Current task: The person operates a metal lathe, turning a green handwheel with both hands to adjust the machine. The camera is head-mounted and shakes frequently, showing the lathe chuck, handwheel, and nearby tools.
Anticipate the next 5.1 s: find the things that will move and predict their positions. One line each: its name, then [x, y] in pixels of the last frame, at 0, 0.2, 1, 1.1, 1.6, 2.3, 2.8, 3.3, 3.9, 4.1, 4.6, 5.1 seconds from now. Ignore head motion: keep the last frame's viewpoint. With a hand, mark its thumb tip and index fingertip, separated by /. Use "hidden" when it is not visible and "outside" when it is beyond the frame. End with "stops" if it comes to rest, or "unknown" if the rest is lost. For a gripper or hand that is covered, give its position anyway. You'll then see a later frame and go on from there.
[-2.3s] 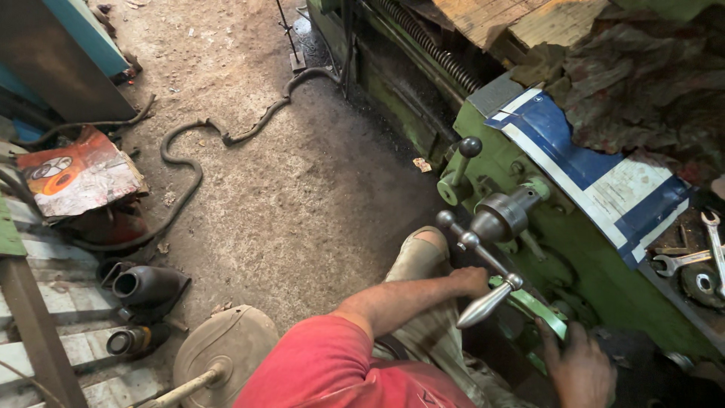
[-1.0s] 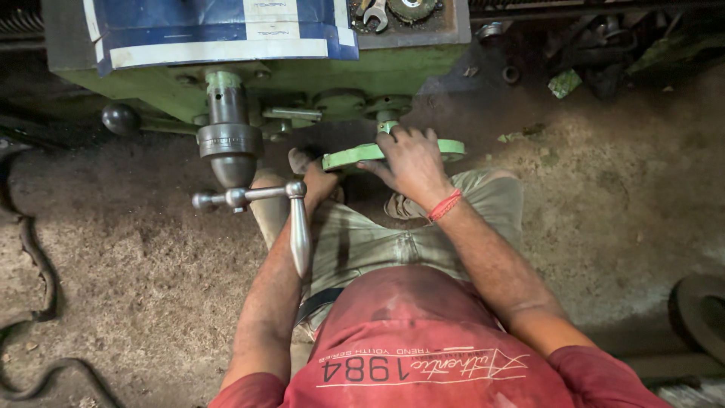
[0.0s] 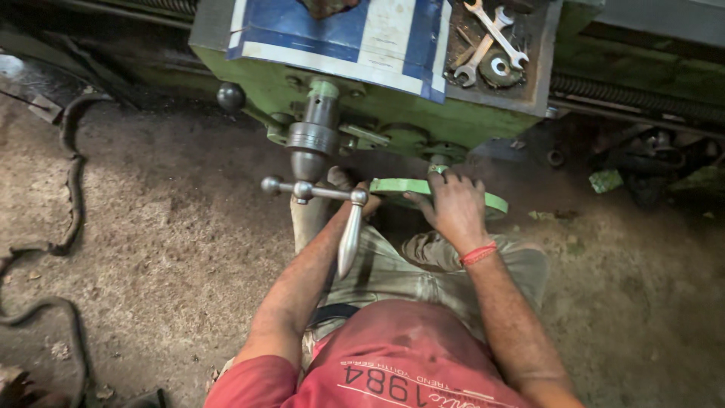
left hand: [391, 196]/[390, 182] [393, 194]/[392, 179] [369, 186]/[376, 175] [367, 178]/[376, 169] [372, 143]/[368, 159] [385, 135]/[383, 159] [389, 175]/[387, 176] [400, 192]/[393, 172] [403, 189]/[394, 180] [404, 186]/[394, 179] [398, 189]/[387, 176] [388, 187]/[376, 187]
right hand: [408, 196]/[433, 173] [408, 195]/[432, 174] [403, 195]/[424, 181] [402, 195]/[424, 181] [399, 194]/[422, 180] [403, 193]/[427, 175] [403, 192]/[423, 168] [400, 191]/[424, 177] [438, 198]/[456, 175] [451, 199]/[469, 181] [442, 204]/[461, 187] [416, 201]/[434, 183]

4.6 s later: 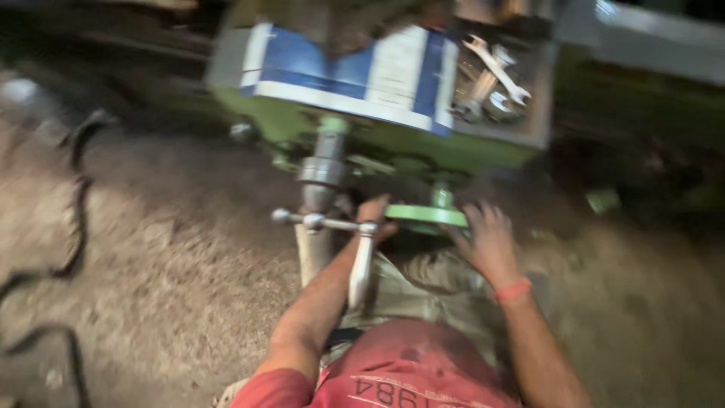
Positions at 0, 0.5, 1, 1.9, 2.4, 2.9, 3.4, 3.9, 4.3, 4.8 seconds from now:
left hand: [402, 212]/[391, 199] [392, 210]/[380, 210] [390, 210]/[378, 210] [388, 208]/[378, 211] [394, 206]/[382, 208] [395, 206]/[383, 208] [398, 204]/[385, 207] [398, 204]/[387, 207] [396, 211]/[387, 202] [407, 212]/[397, 203]
right hand: [446, 228]/[465, 211] [422, 227]/[439, 209] [415, 227]/[431, 210] [410, 226]/[426, 211] [415, 224]/[429, 204] stops

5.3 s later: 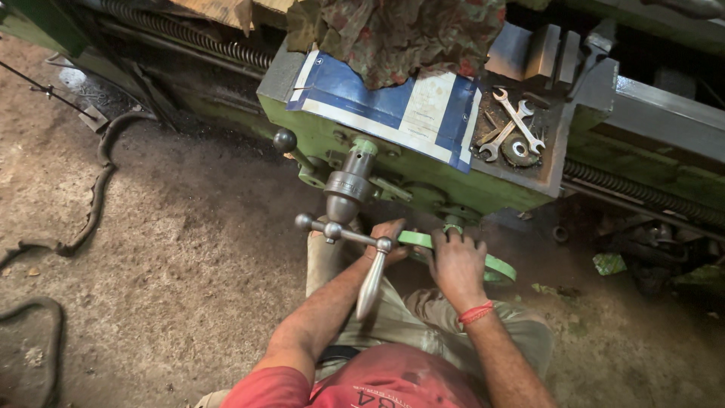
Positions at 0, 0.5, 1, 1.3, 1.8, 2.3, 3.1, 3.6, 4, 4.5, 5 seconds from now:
right hand: [420, 250]/[438, 238] [418, 250]/[436, 237] [417, 249]/[434, 237] [416, 248]/[433, 236] [414, 248]/[430, 233] [413, 248]/[429, 233] [411, 248]/[427, 232] [410, 248]/[425, 233] stops

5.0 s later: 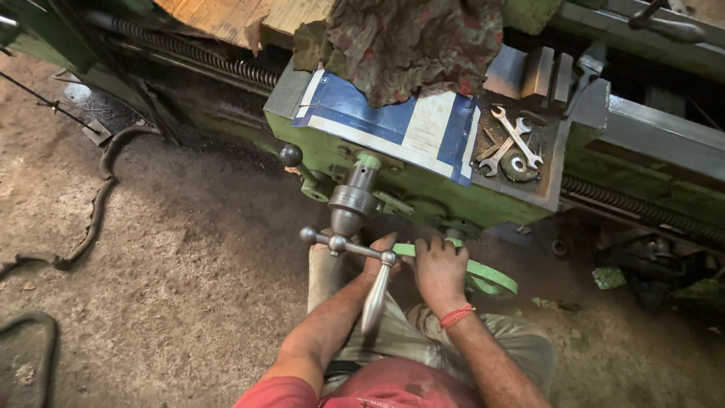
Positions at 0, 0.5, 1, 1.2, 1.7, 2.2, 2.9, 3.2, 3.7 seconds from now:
left hand: [406, 252]/[400, 235] [405, 254]/[400, 233] [405, 250]/[397, 239] [406, 254]/[398, 240] [402, 253]/[393, 248] [424, 271]/[420, 240] [411, 260]/[404, 246] [412, 260]/[405, 244] [417, 257]/[410, 244]
right hand: [407, 260]/[422, 248] [406, 260]/[420, 248] [404, 256]/[415, 247] [408, 266]/[421, 243] [438, 271]/[459, 256] [438, 267]/[460, 249] [421, 263]/[447, 250] [423, 262]/[449, 249] [442, 267]/[465, 249]

